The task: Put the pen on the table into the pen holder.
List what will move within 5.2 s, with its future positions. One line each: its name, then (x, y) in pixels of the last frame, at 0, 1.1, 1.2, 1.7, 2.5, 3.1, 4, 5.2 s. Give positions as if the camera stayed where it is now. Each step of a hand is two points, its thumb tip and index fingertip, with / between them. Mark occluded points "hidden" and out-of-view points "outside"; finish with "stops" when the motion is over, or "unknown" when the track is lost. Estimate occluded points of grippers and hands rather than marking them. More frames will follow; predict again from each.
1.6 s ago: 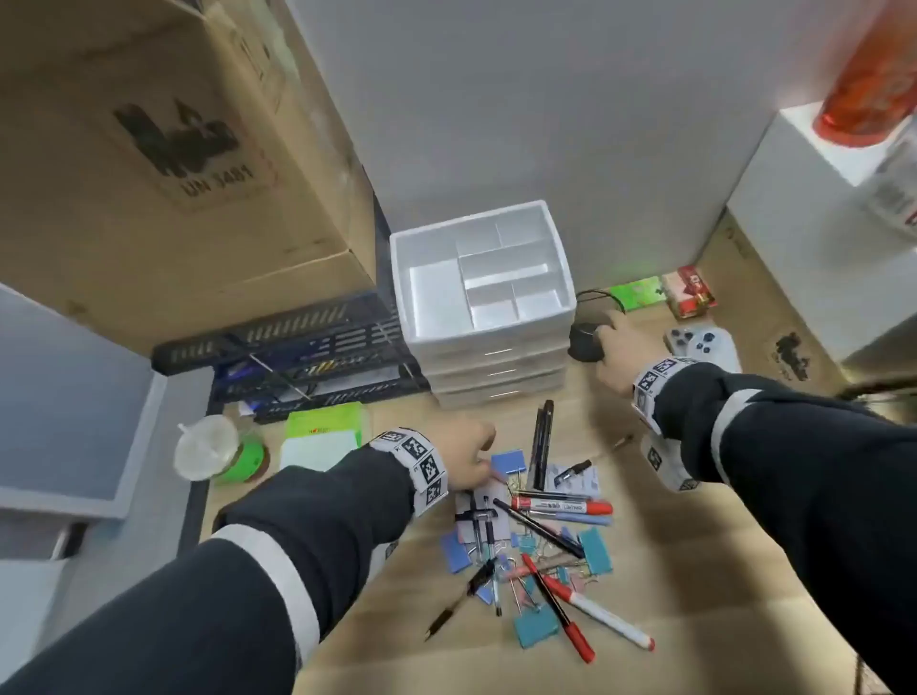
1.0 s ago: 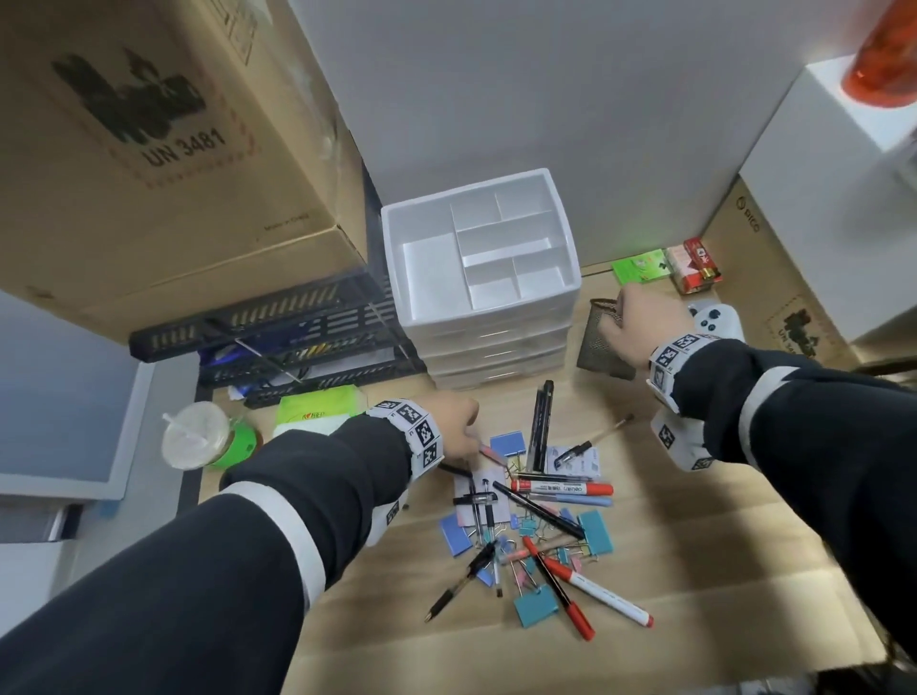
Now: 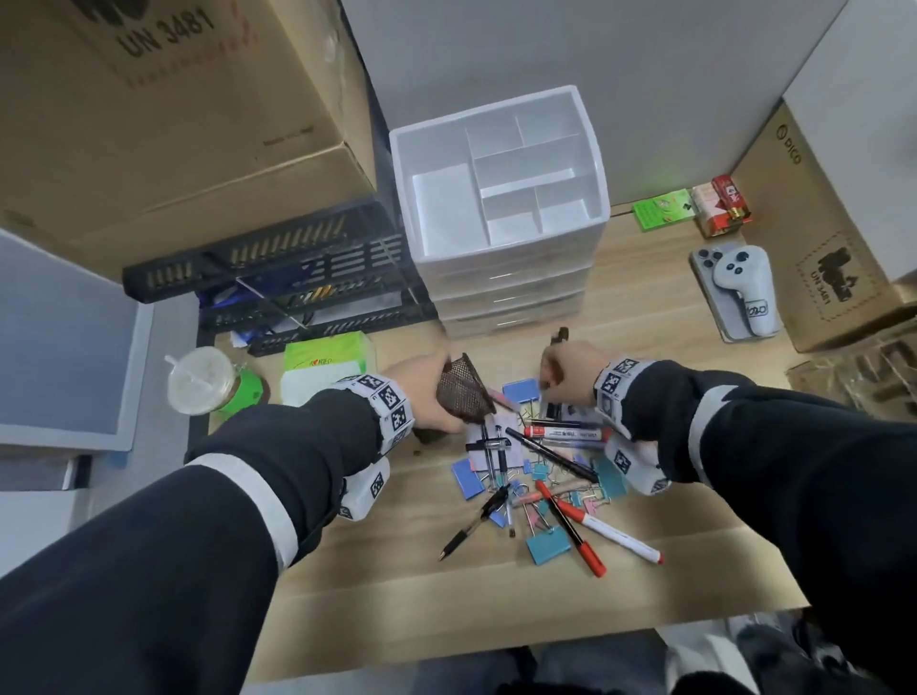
black mesh pen holder: (460, 391) (456, 425) (460, 418) (475, 414) (487, 409) (458, 412) (463, 391) (454, 431)
white marker with red cap: (565, 433) (549, 392) (554, 380) (511, 390) (511, 395) (479, 405) (486, 384) (482, 441)
pair of black pens: (559, 344) (559, 344) (559, 344) (559, 344) (559, 344) (559, 344) (552, 343) (471, 488)
left hand: (469, 432)/(449, 373) (452, 466)/(448, 397) (454, 461)/(449, 393) (470, 462)/(458, 396) (483, 462)/(478, 389) (451, 454)/(448, 389) (457, 432)/(451, 375) (444, 478)/(446, 408)
right hand: (551, 392)/(550, 386) (556, 418)/(559, 412) (538, 383)/(545, 381) (499, 402)/(498, 397) (503, 393)/(501, 371) (591, 364)/(615, 372) (545, 364)/(558, 372) (556, 461)/(574, 461)

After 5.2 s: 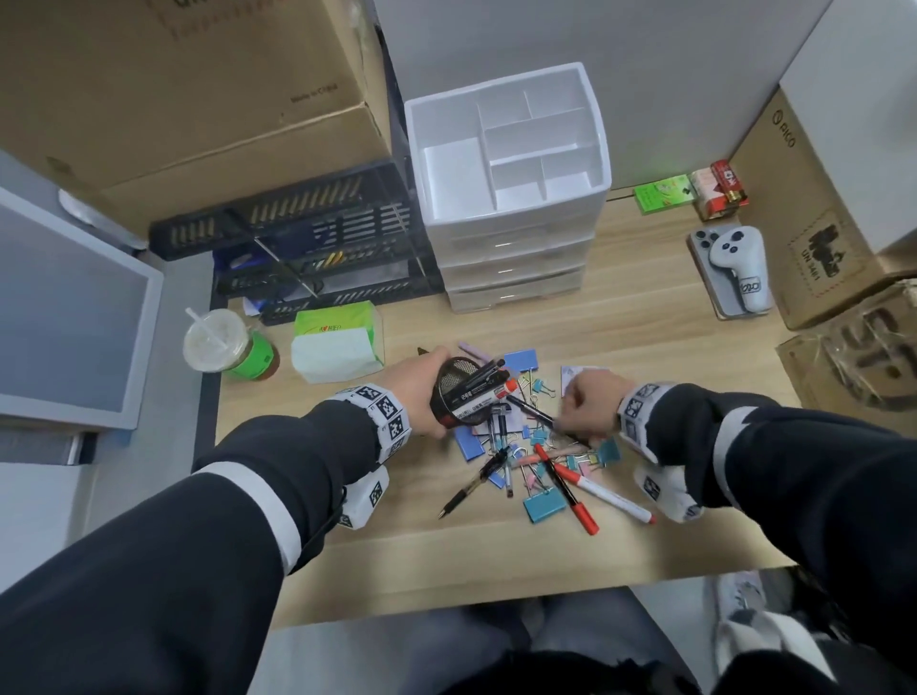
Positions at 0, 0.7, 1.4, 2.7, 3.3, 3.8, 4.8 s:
black mesh pen holder: (457, 391) (449, 413) (437, 413) (446, 400) (438, 409) (420, 423) (398, 426)
white marker with red cap: (484, 401) (478, 421) (466, 420) hidden (470, 419) (452, 431) (430, 433)
pair of black pens: (479, 384) (458, 430) (434, 427) hidden (453, 396) (427, 411) (373, 419)
white marker with red cap: (605, 493) (585, 448) (565, 405) (470, 354) (461, 391) (443, 403) (418, 405)
red and black pen: (567, 490) (587, 500) (566, 427) (456, 386) hidden hidden hidden
black gel pen with grip: (476, 483) (476, 483) (476, 483) (476, 483) (476, 483) (476, 483) (515, 491)
left hand: (447, 435)/(451, 370) (442, 457)/(448, 384) (426, 458)/(430, 390) (439, 446)/(444, 380) (432, 453)/(441, 385) (413, 465)/(416, 404) (393, 469)/(392, 408)
right hand: (554, 423)/(571, 423) (565, 487)/(569, 475) (532, 394)/(542, 390) (451, 368)/(463, 358) (544, 391)/(538, 389) (524, 435)/(530, 431) (504, 464)/(483, 459)

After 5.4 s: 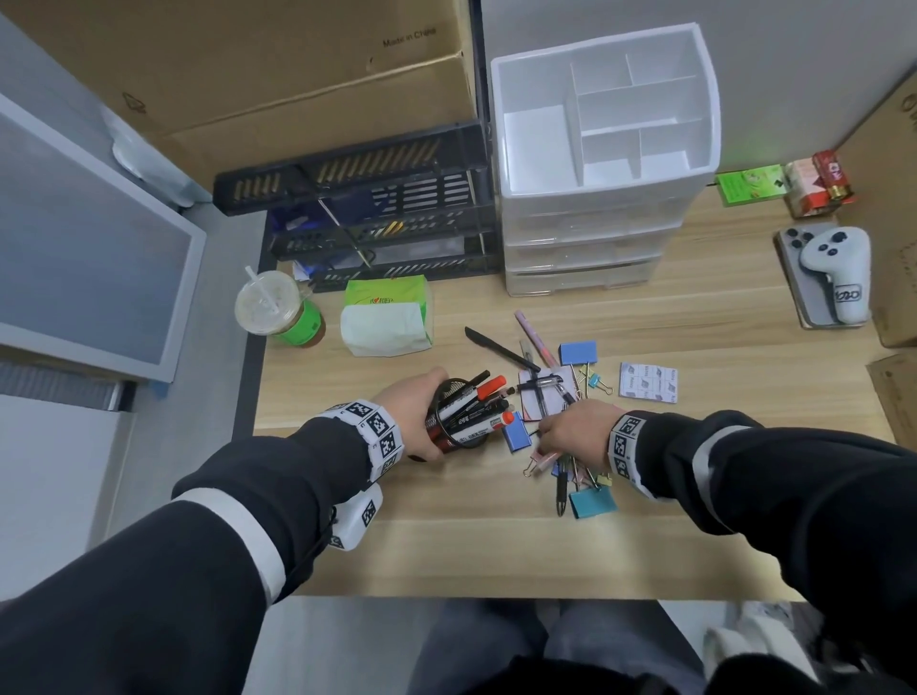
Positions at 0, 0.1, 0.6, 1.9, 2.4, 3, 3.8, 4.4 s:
black mesh pen holder: (451, 416) (453, 415) (464, 403) (486, 393) (498, 388) (463, 384) (433, 390) (431, 394)
white marker with red cap: (484, 427) (484, 427) (494, 413) (516, 398) (505, 393) (492, 389) (463, 392) (462, 397)
pair of black pens: (480, 413) (480, 412) (490, 399) (509, 385) hidden hidden hidden hidden
white marker with red cap: (474, 397) (475, 396) (487, 383) (503, 368) (496, 362) (489, 354) (461, 359) (457, 361)
black gel pen with grip: (562, 484) (555, 480) (573, 387) (550, 262) (522, 334) hidden hidden hidden
lilac pen: (536, 340) (536, 340) (536, 340) (536, 340) (536, 340) (536, 340) (517, 321) hidden
slim black pen: (500, 350) (500, 350) (500, 350) (500, 350) (500, 350) (500, 350) (500, 350) (474, 339)
left hand: (440, 457)/(446, 397) (441, 456)/(446, 397) (453, 446)/(456, 386) (476, 438)/(472, 378) (499, 436)/(489, 363) (459, 428)/(451, 367) (435, 431)/(427, 369) (436, 434)/(426, 374)
right hand: (580, 458)/(536, 448) (579, 455)/(539, 448) (583, 394)/(589, 395) (529, 275)/(527, 298) (497, 347)/(515, 351) (573, 318)/(559, 317) (523, 328)/(529, 334) (502, 383)/(490, 353)

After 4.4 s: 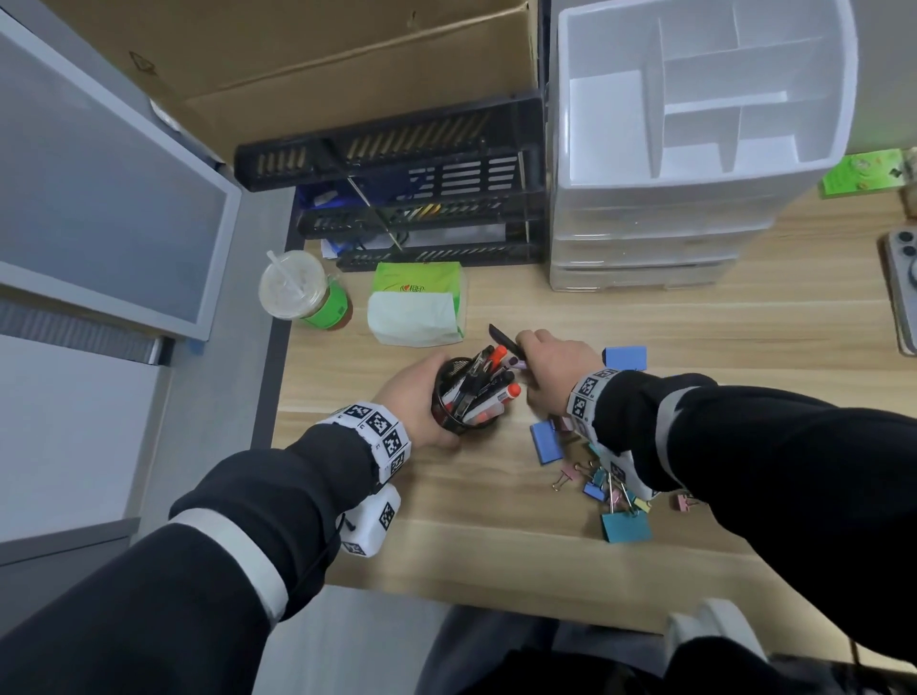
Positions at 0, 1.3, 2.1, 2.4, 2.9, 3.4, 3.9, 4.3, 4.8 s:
black mesh pen holder: (460, 396) (473, 399) (507, 398) (510, 391) (521, 381) (519, 382) (553, 387) (653, 364) (796, 311)
white marker with red cap: (493, 401) (505, 400) hidden hidden hidden (558, 387) (600, 401) (700, 377) (860, 307)
white marker with red cap: (490, 363) (499, 363) hidden hidden hidden (558, 348) (609, 360) (719, 320) (891, 251)
lilac pen: hidden (585, 323) (526, 345) (539, 351) (544, 371) (544, 365) (580, 380) (668, 353) (820, 289)
slim black pen: (513, 347) (586, 355) (541, 347) (550, 344) hidden hidden hidden hidden hidden
left hand: (463, 441)/(456, 372) (473, 445)/(465, 367) (518, 440)/(508, 362) (522, 434)/(505, 359) (523, 430)/(512, 360) (520, 430)/(513, 350) (551, 439)/(547, 360) (642, 414)/(647, 325) (608, 366)/(604, 324)
right hand: (538, 387)/(527, 353) (571, 337)/(577, 350) (498, 346)/(495, 355) (503, 345)/(502, 340) (553, 323)/(541, 308) (734, 383)/(729, 383) (695, 403)/(692, 392) (639, 413)/(651, 340) (769, 342)/(796, 295)

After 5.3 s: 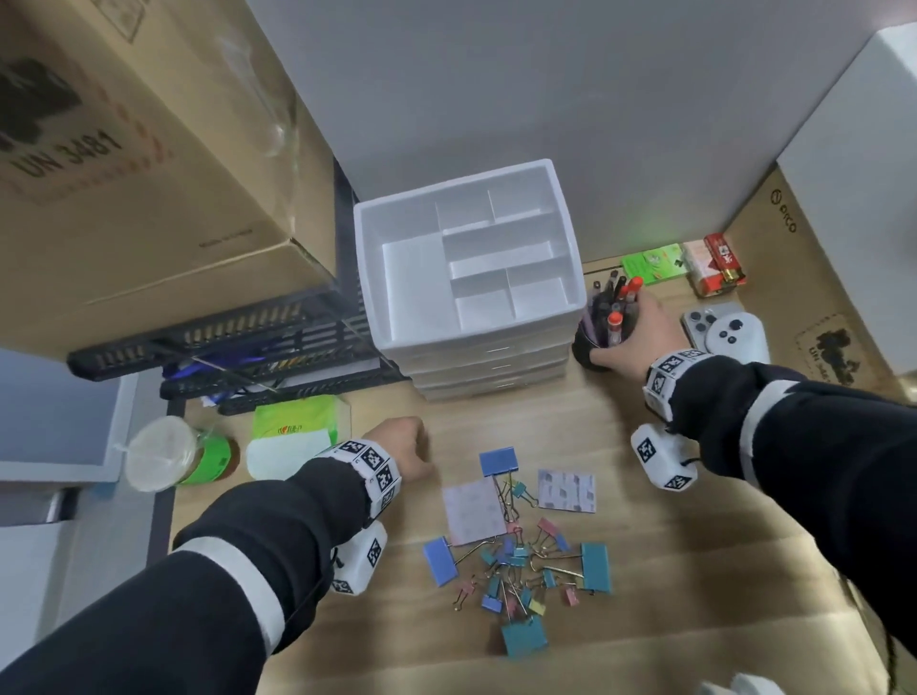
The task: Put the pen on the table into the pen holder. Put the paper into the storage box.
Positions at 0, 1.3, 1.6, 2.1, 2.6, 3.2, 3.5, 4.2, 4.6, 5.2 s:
pale pink paper pad: (474, 510) (486, 513) (478, 518) (446, 510) (456, 496) (462, 510) (464, 514) (445, 494) (404, 305) (408, 270)
small printed white paper: (567, 490) (554, 501) (564, 491) (520, 477) (512, 498) (511, 509) (497, 512) (453, 503) (403, 315) (412, 268)
left hand: (432, 465)/(420, 443) (483, 542)/(459, 486) (469, 520)/(454, 519) (436, 504)/(450, 467) (442, 508)/(436, 436) (447, 500)/(447, 490) (450, 490)/(455, 499) (449, 465)/(442, 473) (397, 381)/(383, 361) (393, 324)/(388, 353)
right hand: (583, 358)/(620, 304) (554, 521)/(564, 493) (553, 480)/(560, 472) (513, 459)/(504, 437) (539, 509)/(507, 482) (502, 493)/(502, 487) (493, 487)/(498, 480) (456, 468)/(456, 457) (414, 285)/(413, 274) (421, 241)/(419, 241)

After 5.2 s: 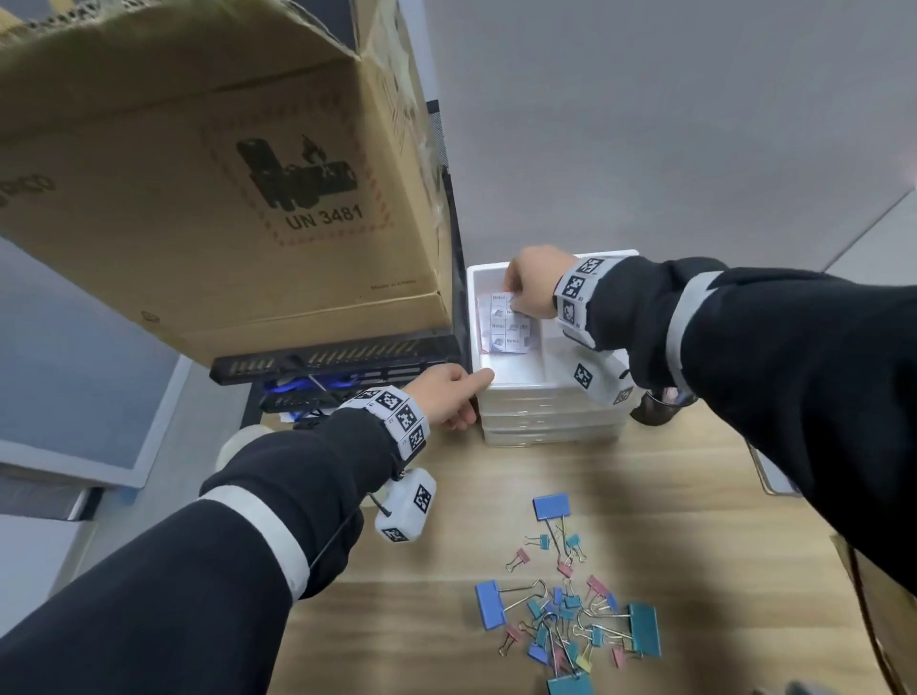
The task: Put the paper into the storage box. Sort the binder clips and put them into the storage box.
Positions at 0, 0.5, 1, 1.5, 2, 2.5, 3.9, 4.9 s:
large blue binder clip: (490, 603) (490, 603) (490, 603) (494, 607) (497, 608) (493, 619) (479, 556) (470, 532)
large teal binder clip: (643, 629) (643, 629) (643, 629) (643, 629) (639, 636) (591, 620) hidden hidden
large teal binder clip: (570, 685) (570, 685) (570, 685) (570, 685) (570, 685) (570, 685) (597, 584) hidden
left hand: (489, 369)/(475, 394) (490, 378)/(477, 403) (493, 453)/(467, 456) (498, 620)/(486, 571) (505, 636)/(493, 589) (505, 651)/(476, 630) (488, 575)/(471, 560) (479, 548)/(466, 531)
right hand: (520, 303)/(516, 302) (524, 337)/(515, 330) (491, 344)/(489, 344) (585, 562)/(587, 550) (641, 669)/(623, 609) (580, 654)/(595, 633) (563, 536)/(576, 549) (544, 539)/(569, 535)

